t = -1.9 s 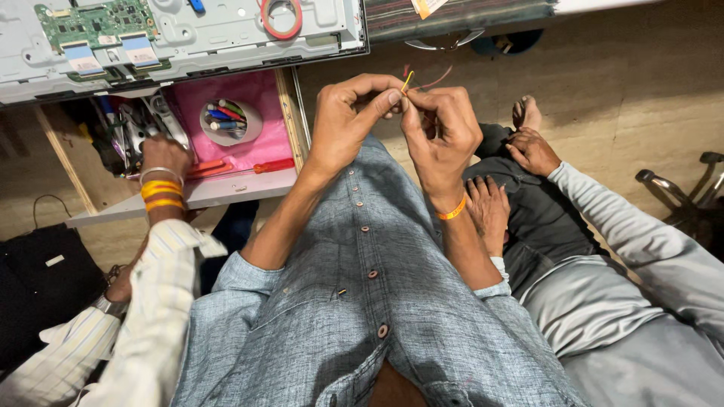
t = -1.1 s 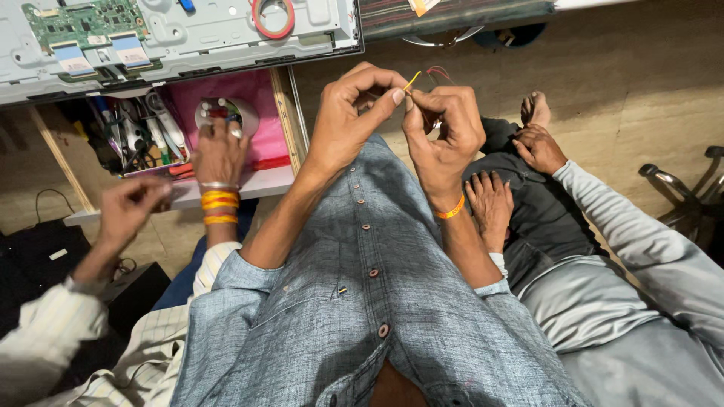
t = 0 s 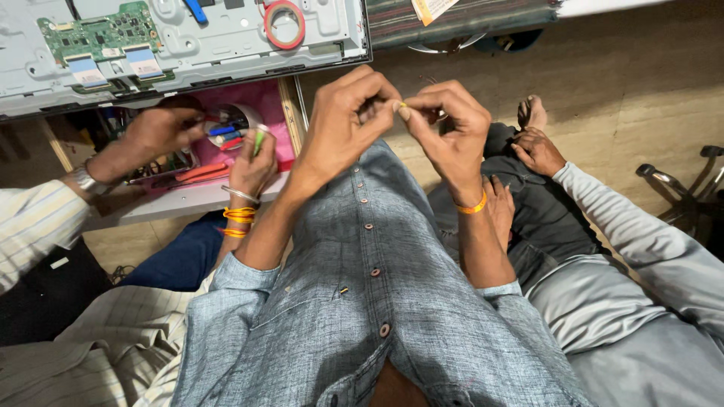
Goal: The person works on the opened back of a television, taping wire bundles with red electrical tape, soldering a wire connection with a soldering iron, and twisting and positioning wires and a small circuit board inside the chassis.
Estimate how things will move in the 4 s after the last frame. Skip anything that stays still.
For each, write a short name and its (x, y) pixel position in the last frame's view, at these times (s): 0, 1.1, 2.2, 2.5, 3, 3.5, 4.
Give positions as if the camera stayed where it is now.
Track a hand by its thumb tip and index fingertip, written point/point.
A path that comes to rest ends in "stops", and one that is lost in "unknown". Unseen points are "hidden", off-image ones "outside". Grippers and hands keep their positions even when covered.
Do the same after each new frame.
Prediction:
multicolored wire bundle: (399, 106) (397, 128) (405, 131) (394, 135) (396, 134) (393, 137) (394, 139)
left hand: (388, 108)/(386, 105) (395, 137)/(395, 122) (384, 144)/(395, 121) (389, 135)/(381, 138) (383, 146)/(394, 125) (380, 124)/(376, 145) (386, 145)/(385, 139)
right hand: (404, 110)/(408, 101) (407, 129)/(406, 119) (408, 137)/(410, 129) (399, 141)/(401, 132) (402, 140)/(403, 132) (404, 140)/(407, 133) (397, 146)/(400, 136)

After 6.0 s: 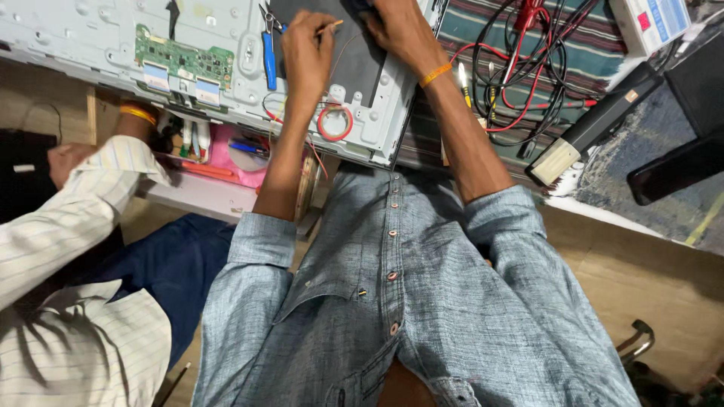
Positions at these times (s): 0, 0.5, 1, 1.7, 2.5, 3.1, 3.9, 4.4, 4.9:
multicolored wire bundle: (315, 68) (320, 61) (325, 64) (328, 53) (330, 48) (329, 49) (326, 75) (317, 65) (328, 73)
black soldering iron: hidden hidden outside (382, 69) (382, 68) (382, 67) (517, 50) hidden hidden
left hand: (330, 22)/(332, 17) (343, 24)/(345, 17) (352, 26)/(349, 24) (352, 25)/(350, 24) (352, 24)/(349, 26) (353, 22)/(349, 24) (338, 19)/(337, 21) (329, 50)/(330, 48) (341, 45)/(342, 44)

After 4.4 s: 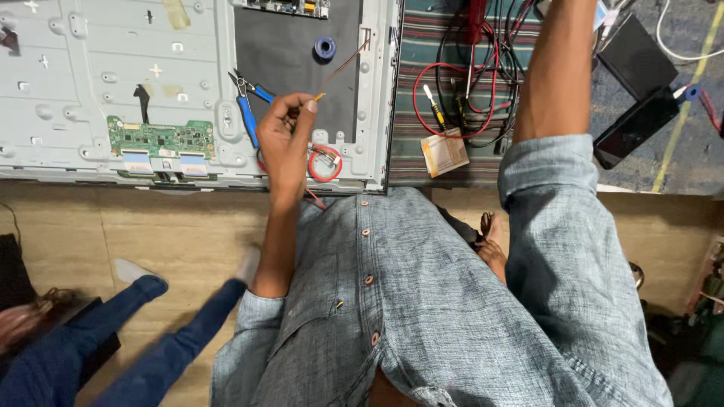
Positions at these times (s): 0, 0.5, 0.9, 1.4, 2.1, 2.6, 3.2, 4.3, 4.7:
multicolored wire bundle: (303, 119) (315, 123) (294, 180) (267, 198) (270, 216) (270, 251) (247, 228) (297, 271) (285, 250)
left hand: (312, 103)/(312, 100) (323, 97)/(323, 95) (283, 169)/(283, 167) (250, 185)/(251, 186) (276, 212)/(277, 211) (293, 288)/(297, 287) (231, 191)/(229, 183) (269, 226)/(271, 223) (288, 247)/(291, 244)

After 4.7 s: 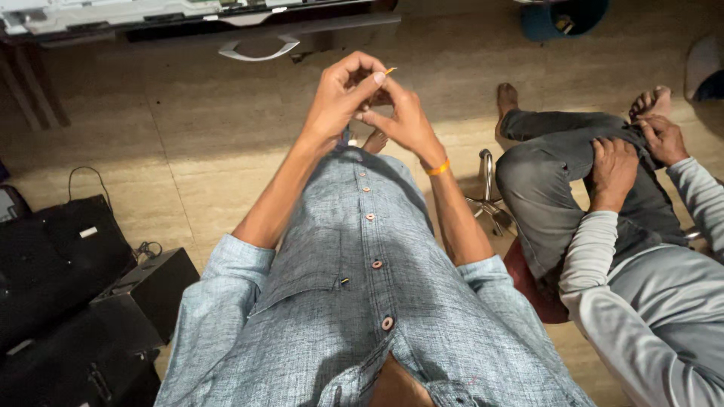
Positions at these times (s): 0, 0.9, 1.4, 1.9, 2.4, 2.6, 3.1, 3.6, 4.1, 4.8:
multicolored wire bundle: (373, 96) (447, 67) (370, 60) (352, 39) (371, 51) (373, 53) (365, 60) (336, 26) (341, 40) (331, 68)
red electrical tape roll: outside outside outside outside outside outside outside outside (348, 56) (330, 81)
left hand: (380, 78)/(382, 79) (388, 47)/(388, 48) outside outside (265, 39)/(245, 22) (385, 65)/(382, 39) (358, 68)/(362, 65) (319, 30)/(330, 48) (326, 45)/(337, 16) (312, 66)/(317, 62)
right hand: (362, 113)/(368, 82) (473, 96)/(492, 55) (448, 76)/outside (401, 65)/(392, 63) (409, 45)/(408, 37) (409, 45)/(408, 36) (378, 68)/(372, 53) outside (340, 69)/(342, 69) (323, 95)/(330, 85)

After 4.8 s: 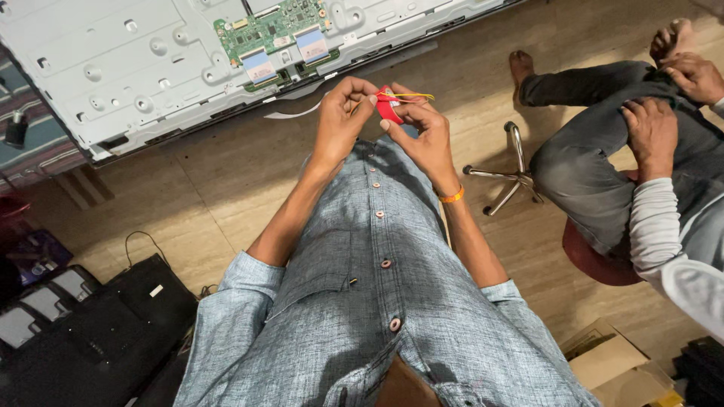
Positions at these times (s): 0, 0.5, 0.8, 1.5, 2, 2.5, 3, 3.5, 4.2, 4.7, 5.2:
multicolored wire bundle: (390, 97) (384, 104) (382, 103) (393, 107) (391, 105) (388, 84) (386, 62) (384, 78) (393, 82) (388, 85) (387, 96)
red electrical tape roll: (389, 109) (382, 83) (379, 121) (388, 123) (394, 114) (384, 93) (380, 59) (398, 45) (392, 66) (392, 104) (409, 112)
left hand: (372, 100)/(376, 95) (371, 101)/(369, 95) (378, 105)/(379, 93) (384, 102)/(387, 104) (391, 110)/(385, 104) (372, 92)/(370, 89) (365, 64)/(362, 70) (373, 89)/(373, 79) (369, 67)/(373, 77) (377, 88)/(377, 82) (369, 110)/(379, 84)
right hand: (386, 125)/(389, 112) (392, 132)/(403, 105) (384, 117)/(386, 92) (405, 122)/(398, 109) (404, 111)/(401, 100) (402, 104)/(411, 87) (366, 115)/(405, 65) (407, 56)/(406, 37) (382, 110)/(396, 71) (388, 117)/(394, 110) (420, 125)/(412, 112)

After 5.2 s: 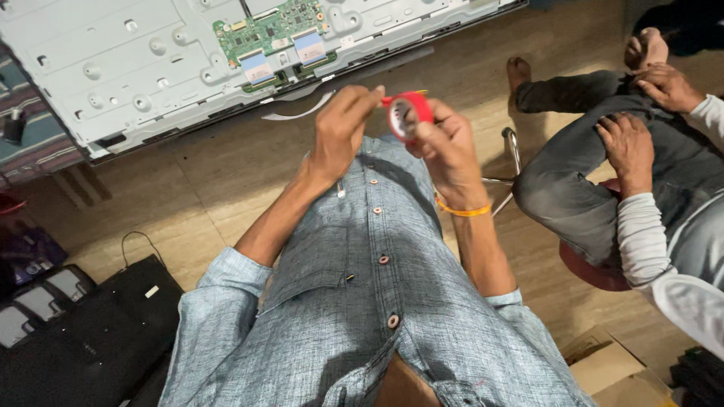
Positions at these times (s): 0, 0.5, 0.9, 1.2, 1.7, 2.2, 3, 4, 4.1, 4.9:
multicolored wire bundle: (387, 99) (376, 99) (375, 104) (381, 106) (382, 92) (383, 111) (392, 93) (413, 85) (413, 85) (405, 87)
red electrical tape roll: (409, 115) (390, 84) (384, 86) (395, 83) (394, 112) (399, 127) (412, 117) (415, 109) stops
left hand: (369, 113)/(380, 87) (375, 106)/(375, 102) (367, 98)/(372, 107) (372, 100)/(376, 108) (370, 104)/(375, 90) (376, 123)/(377, 119) (387, 98)/(394, 91) (405, 90)/(412, 78) (405, 91)/(411, 81) (405, 111)/(403, 115)
right hand: (420, 129)/(412, 115) (416, 85)/(425, 71) (384, 119)/(399, 87) (386, 113)/(391, 99) (388, 137)/(396, 124) (398, 152)/(401, 134) (400, 142)/(416, 115) (425, 87)/(424, 75) (423, 89)/(423, 75) (420, 90)/(420, 86)

